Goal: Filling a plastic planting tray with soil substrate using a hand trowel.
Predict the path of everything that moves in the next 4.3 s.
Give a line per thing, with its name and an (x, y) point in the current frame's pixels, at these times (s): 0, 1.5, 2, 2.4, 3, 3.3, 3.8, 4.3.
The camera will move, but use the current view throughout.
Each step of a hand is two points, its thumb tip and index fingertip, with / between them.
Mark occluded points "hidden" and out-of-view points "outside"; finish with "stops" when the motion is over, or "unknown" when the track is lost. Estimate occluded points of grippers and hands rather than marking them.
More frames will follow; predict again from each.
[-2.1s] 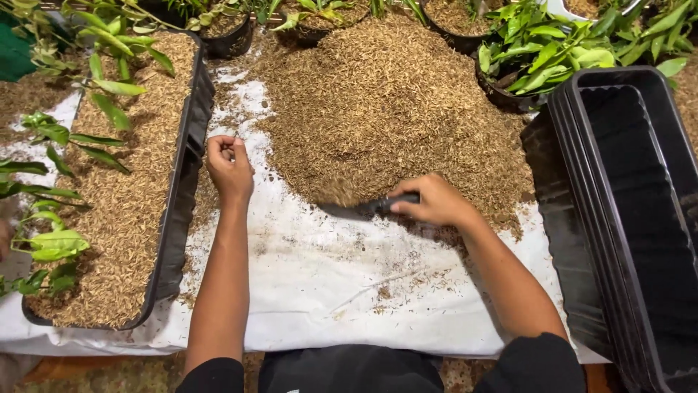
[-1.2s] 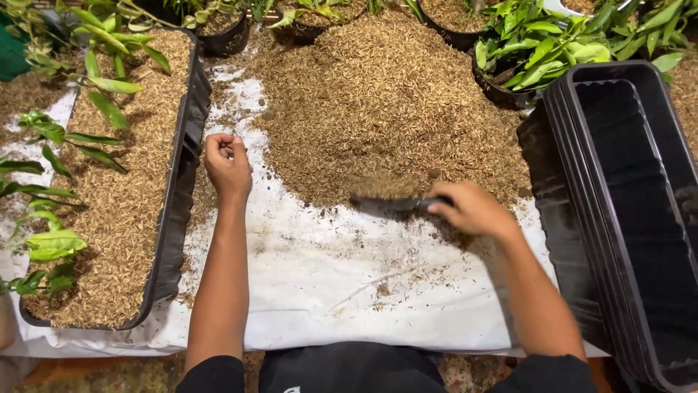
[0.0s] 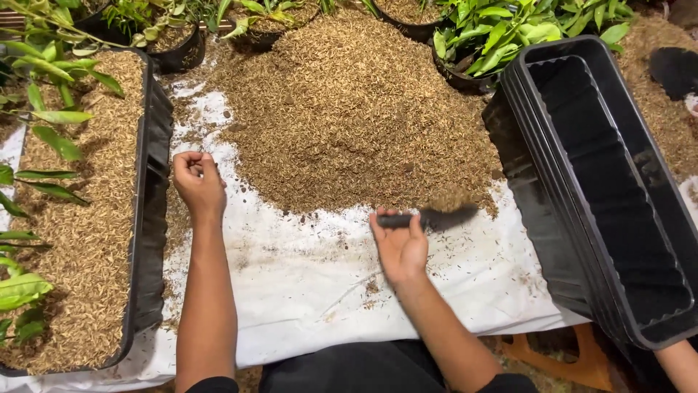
black hand trowel: (430, 219) (480, 178) (489, 174) (479, 149) (455, 166) (379, 136) (377, 233) (406, 133)
right hand: (419, 216)/(406, 213) (481, 196)/(471, 199) (487, 193)/(476, 197) (479, 163)/(467, 166) (442, 178)/(431, 175) (395, 183)/(389, 177) (414, 249)/(410, 246) (445, 144)/(443, 138)

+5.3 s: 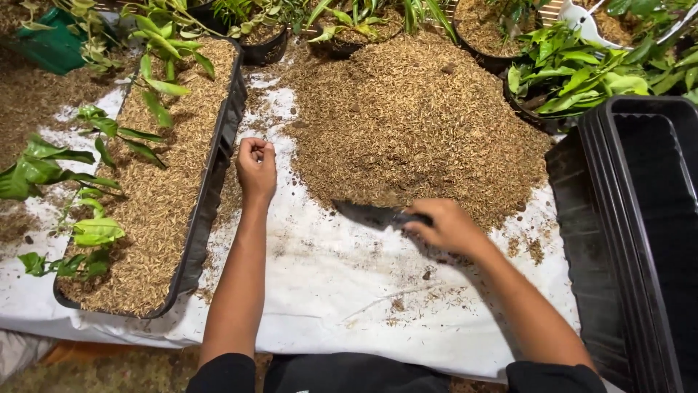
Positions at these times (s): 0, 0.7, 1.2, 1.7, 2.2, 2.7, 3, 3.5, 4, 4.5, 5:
black hand trowel: (380, 216) (435, 88) (416, 71) (426, 61) (448, 57) (463, 52) (457, 82) (325, 147) (304, 147) (415, 103) (297, 204)
left hand: (268, 147)/(265, 147) (268, 145)/(267, 145) (269, 145)/(267, 146) (269, 144)/(267, 146) (270, 144)/(268, 145) (269, 143)/(267, 144) (269, 143)/(265, 145) (246, 142)/(253, 142) (237, 146)/(249, 144) (238, 145)/(249, 143) (228, 150)/(246, 145)
right hand: (408, 233)/(410, 229) (462, 109)/(466, 103) (430, 94)/(436, 92) (438, 84)/(442, 85) (465, 74)/(468, 78) (480, 70)/(485, 78) (474, 108)/(477, 108) (334, 173)/(328, 182) (317, 156)/(299, 166) (424, 123)/(396, 126) (315, 219)/(316, 229)

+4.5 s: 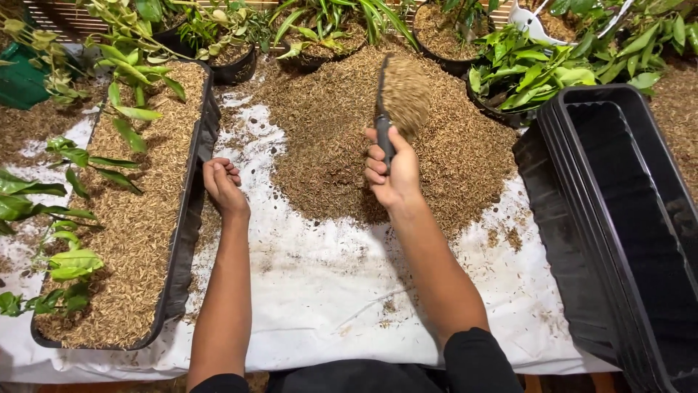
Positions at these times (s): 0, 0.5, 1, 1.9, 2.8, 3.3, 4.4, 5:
black hand trowel: (383, 109) (279, 216) (370, 129) (391, 161) (420, 278) (452, 169) (459, 152) (459, 152)
empty black plastic planting tray: (639, 235) (639, 235) (639, 235) (639, 235) (639, 235) (639, 235) (639, 235) (669, 229)
right hand: (394, 127)/(368, 132) (299, 230)/(300, 240) (376, 167)/(365, 175) (416, 184)/(401, 188) (456, 276)/(452, 284) (484, 179)/(474, 181) (487, 183)/(498, 173) (591, 230)/(623, 218)

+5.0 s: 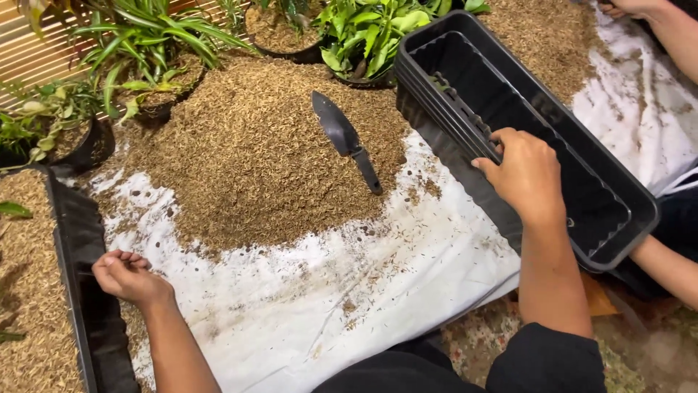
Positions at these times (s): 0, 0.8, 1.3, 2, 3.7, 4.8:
empty black plastic planting tray: (526, 136) (523, 137) (527, 136) (542, 129) (505, 159) (299, 266)
left hand: (110, 259)/(118, 258) (106, 260)/(115, 259) (115, 256)/(119, 257) (117, 255)/(120, 258) (298, 178)/(304, 169) (123, 335)/(135, 332)
right hand: (475, 161)/(495, 139) (483, 153)/(488, 142) (483, 148)/(492, 143) (505, 152)/(494, 155) (693, 204)/(672, 198) (443, 192)/(431, 166)

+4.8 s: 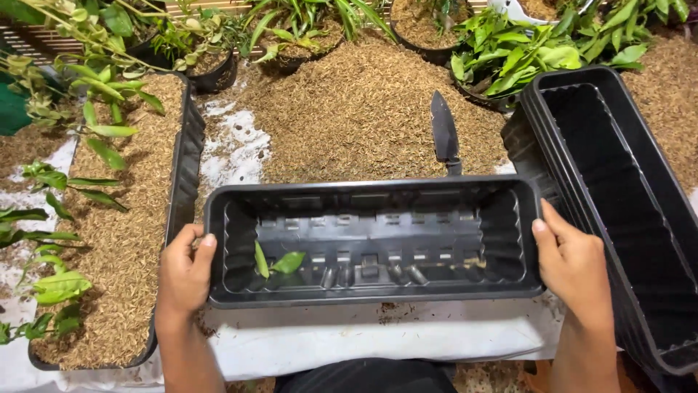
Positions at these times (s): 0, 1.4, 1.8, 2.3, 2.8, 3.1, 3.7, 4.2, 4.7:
black hand trowel: (447, 140) (447, 140) (447, 140) (447, 140) (447, 140) (447, 140) (447, 140) (447, 140) (444, 117)
pair of loose green leaves: (279, 262) (279, 262) (279, 262) (378, 247) (479, 232) (541, 223) (538, 281) stops
left hand: (210, 236)/(216, 238) (226, 204)/(216, 190) (223, 207)/(227, 184) (222, 208)/(227, 185) (221, 208)/(227, 185) (223, 205)/(226, 187) (224, 207)/(228, 187) (228, 207)/(227, 185) (233, 208)/(233, 185)
right hand: (544, 225)/(538, 196) (510, 187)/(511, 169) (331, 251)/(307, 252) (289, 257)/(285, 261) (391, 214)/(388, 213) (560, 229)/(553, 224) (553, 235)/(542, 217) (456, 170)/(475, 172) (448, 157)/(469, 156)

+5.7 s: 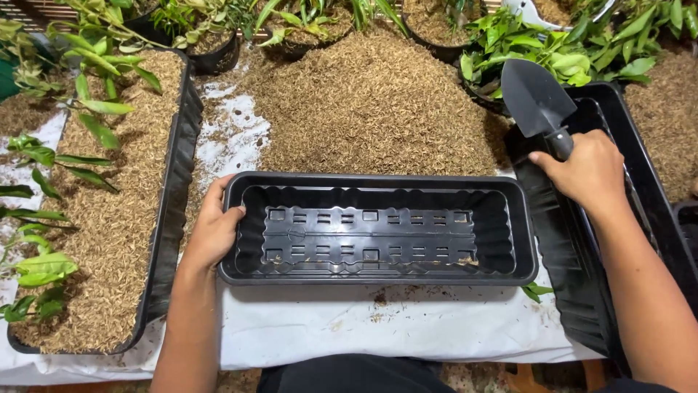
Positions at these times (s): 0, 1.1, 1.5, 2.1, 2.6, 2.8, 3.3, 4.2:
black hand trowel: (544, 111) (513, 147) (468, 148) (443, 143) (438, 144) (445, 147) (460, 146) (310, 235)
left hand: (242, 209)/(243, 179) (244, 209)/(243, 181) (243, 209)/(243, 182) (243, 213)/(242, 167) (241, 183)/(250, 170) (251, 162)/(260, 154) (264, 170)/(274, 163) (266, 172)/(275, 170)
right hand: (534, 157)/(566, 161) (539, 166)/(547, 166) (485, 158)/(492, 159) (454, 146)/(461, 145) (444, 146)/(448, 144) (457, 148)/(458, 145) (486, 154)/(486, 150) (330, 236)/(350, 228)

